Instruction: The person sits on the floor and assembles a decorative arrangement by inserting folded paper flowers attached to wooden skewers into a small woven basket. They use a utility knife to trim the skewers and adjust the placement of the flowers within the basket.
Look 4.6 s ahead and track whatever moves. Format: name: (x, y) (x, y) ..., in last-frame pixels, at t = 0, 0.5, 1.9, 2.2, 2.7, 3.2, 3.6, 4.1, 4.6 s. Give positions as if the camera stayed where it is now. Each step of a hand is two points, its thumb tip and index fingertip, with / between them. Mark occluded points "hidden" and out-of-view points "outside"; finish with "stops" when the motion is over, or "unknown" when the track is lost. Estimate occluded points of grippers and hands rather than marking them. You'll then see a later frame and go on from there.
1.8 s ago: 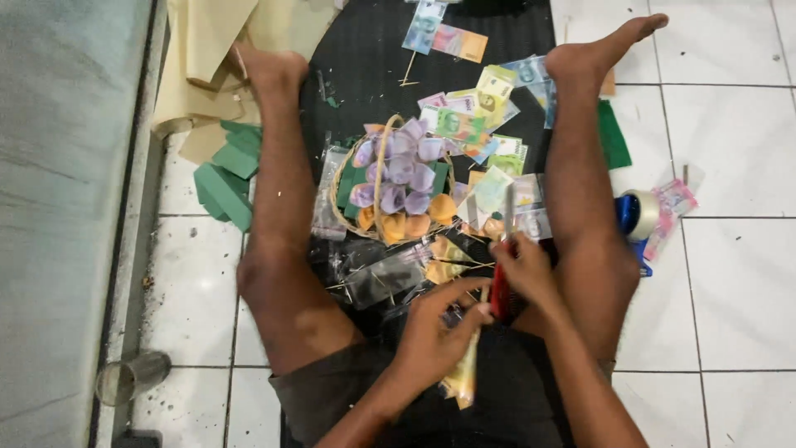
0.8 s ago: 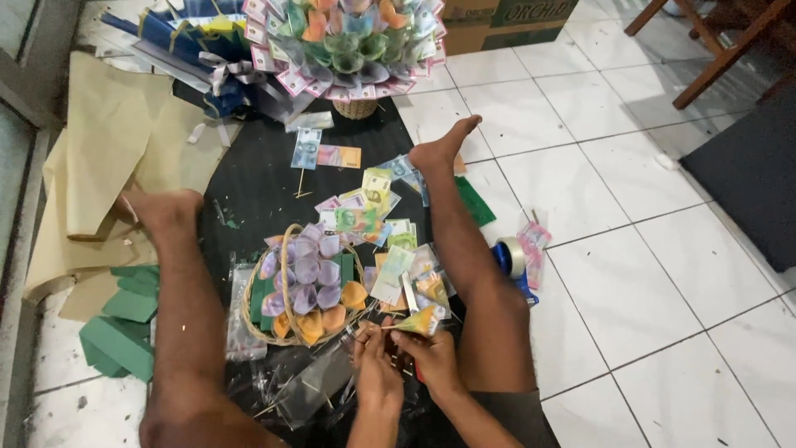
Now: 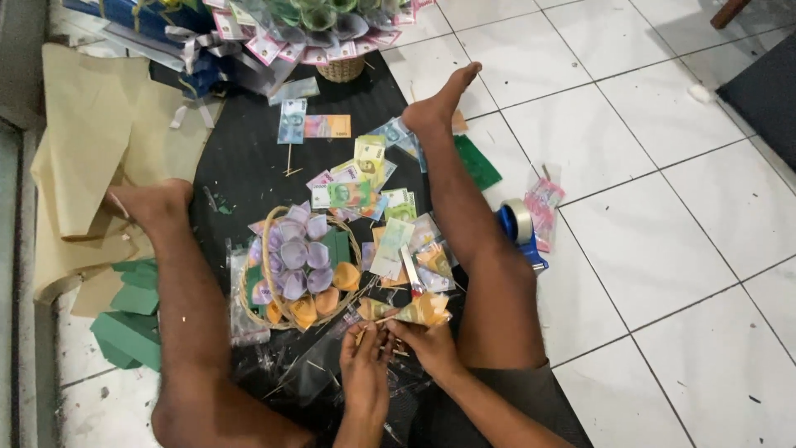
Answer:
orange paper flower on skewer: (423, 311) (474, 223) (368, 251) (367, 252) (357, 256) (351, 243) (348, 245) (348, 249) (350, 252)
left hand: (372, 325)/(367, 327) (298, 344)/(288, 348) (269, 293)/(234, 279) (272, 292)/(239, 278) (273, 291)/(243, 272) (271, 291)/(240, 278) (266, 293)/(237, 277) (266, 295)/(237, 281) (264, 298)/(237, 285)
right hand: (391, 321)/(388, 312) (431, 227)/(428, 223) (354, 256)/(356, 251) (360, 258)/(362, 248) (350, 257)/(349, 251) (351, 231)/(341, 234) (341, 240)/(335, 243) (347, 233)/(343, 241) (341, 249)/(340, 252)

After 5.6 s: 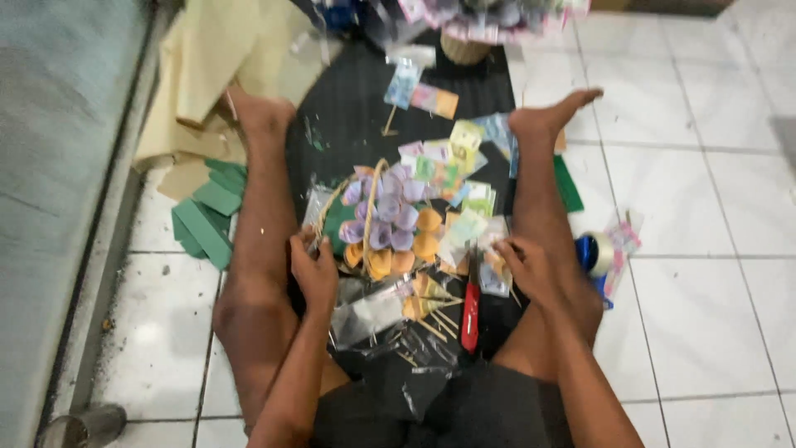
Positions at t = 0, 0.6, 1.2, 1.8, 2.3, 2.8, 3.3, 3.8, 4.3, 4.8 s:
small woven basket with handle: (377, 221) (377, 221) (377, 221) (377, 221) (377, 221) (387, 214) (391, 212) (383, 206) stops
orange paper flower on skewer: (425, 286) (425, 286) (448, 264) (531, 238) (537, 256) (553, 245) (507, 262) (448, 235) (431, 240) (436, 239)
left hand: (322, 236)/(309, 227) (324, 240)/(307, 228) (329, 244)/(307, 230) (446, 315)/(452, 306) (481, 278)/(484, 282) (385, 193)/(375, 184) (392, 183)/(394, 170) (321, 165)/(311, 156) (313, 223)/(311, 202) (327, 221)/(315, 202)
right hand: (500, 236)/(492, 243) (454, 294)/(452, 290) (463, 287)/(464, 276) (502, 277)/(505, 263) (493, 278)/(496, 268) (510, 248)/(516, 243) (480, 260)/(487, 258) (434, 236)/(443, 235) (420, 232)/(426, 222) (425, 228)/(430, 220)

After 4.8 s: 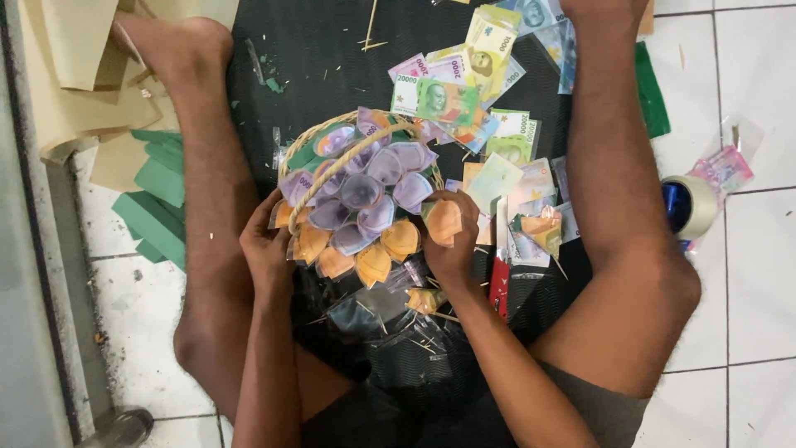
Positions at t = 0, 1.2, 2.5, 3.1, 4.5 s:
orange paper flower on skewer: (443, 220) (435, 208) (436, 213) (433, 219) (425, 212)
right hand: (427, 209)/(432, 200) (414, 204)/(419, 206) (408, 212)/(417, 211) (415, 205)/(429, 197) (405, 198)/(413, 209)

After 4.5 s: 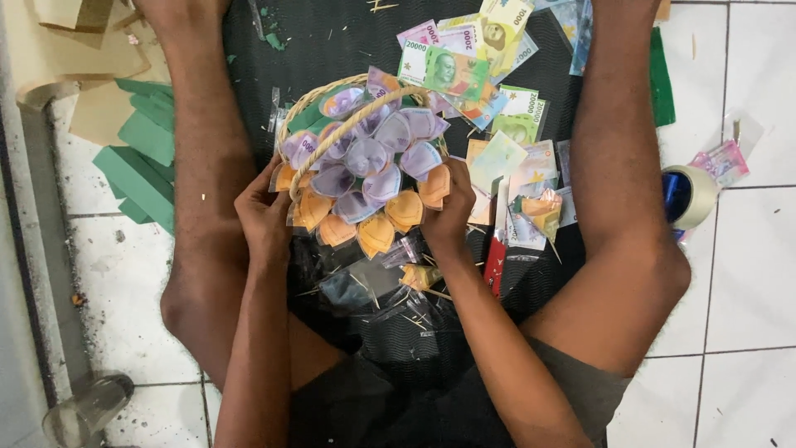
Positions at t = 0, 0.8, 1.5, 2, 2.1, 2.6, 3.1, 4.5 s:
small woven basket with handle: (361, 154) (388, 188) (373, 188) (377, 181) (377, 181) (377, 181) (369, 166) (363, 162)
orange paper flower on skewer: (434, 185) (394, 234) stops
orange paper flower on skewer: (542, 212) (554, 220) (553, 215) (575, 239) (602, 242) (494, 216) (458, 215) (446, 222)
left hand: (300, 181)/(280, 152) (270, 182)/(256, 135) (353, 141)/(369, 119) (338, 141)/(351, 86) (259, 128)/(236, 60) (274, 183)/(259, 162) (309, 189)/(305, 181) (319, 194)/(318, 187)
right hand: (415, 169)/(422, 182) (574, 234)/(565, 232) (558, 248)/(572, 219) (519, 256)/(520, 250) (523, 253)/(527, 250) (445, 209)/(454, 206) (439, 197)/(440, 207) (411, 194)/(435, 212)

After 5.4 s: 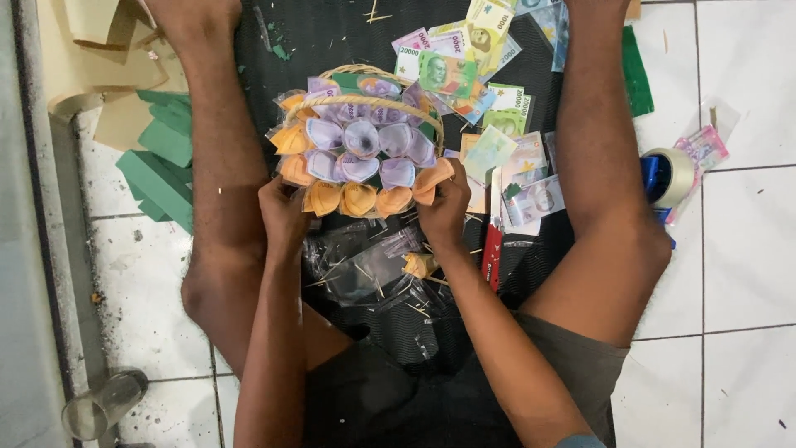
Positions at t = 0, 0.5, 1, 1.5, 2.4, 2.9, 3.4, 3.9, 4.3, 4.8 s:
small woven basket with handle: (363, 142) (360, 144) (363, 152) (367, 149) (381, 152) (378, 155) (369, 148) (369, 148) (366, 145) (365, 141)
orange paper flower on skewer: (432, 179) (427, 181) (425, 195) (408, 214) stops
orange paper flower on skewer: (419, 265) (419, 265) (419, 265) (419, 265) (500, 191) (471, 192) (441, 214) (431, 192) (431, 183) (432, 184)
left hand: (320, 181)/(320, 176) (315, 177)/(318, 175) (315, 179)/(311, 169) (300, 211)/(280, 180) (390, 106)/(405, 117) (392, 117)/(406, 126) (299, 99)/(284, 52) (242, 164)/(223, 151) (270, 170)/(267, 154) (305, 169)/(301, 158)
right hand: (410, 176)/(420, 191) (417, 171)/(420, 192) (413, 179)/(416, 184) (470, 262)/(463, 248) (499, 238)/(499, 228) (444, 209)/(450, 203) (428, 193)/(438, 177) (419, 181)/(454, 155) (414, 178)/(459, 156) (411, 179)/(467, 160)

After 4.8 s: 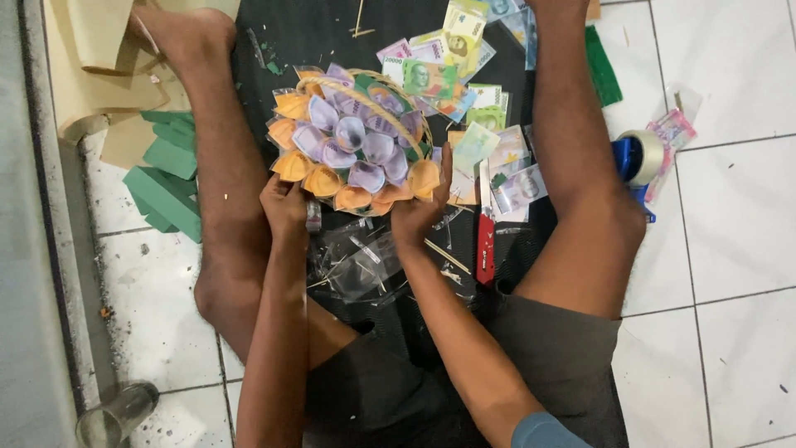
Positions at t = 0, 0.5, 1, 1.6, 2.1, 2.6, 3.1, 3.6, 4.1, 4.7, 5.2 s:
small woven basket with handle: (358, 142) (359, 144) (360, 144) (364, 144) (363, 146) (378, 158) (404, 159) (432, 118) (417, 128) (422, 116) (422, 116)
left hand: (303, 174)/(298, 164) (306, 174)/(302, 165) (308, 176)/(306, 167) (310, 179)/(305, 167) (310, 181)/(306, 171) (300, 137)/(291, 127) (382, 99)/(347, 80) (354, 62)/(351, 26) (356, 76)/(368, 75) (226, 135)/(208, 117) (194, 183)/(157, 163)
right hand: (403, 172)/(453, 151) (394, 164)/(443, 145) (418, 163)/(440, 141) (406, 153)/(437, 137) (410, 161)/(436, 140) (514, 191)/(514, 201) (521, 197)/(515, 189) (529, 199)/(520, 191) (520, 199)/(513, 191) (518, 311)/(514, 278) outside

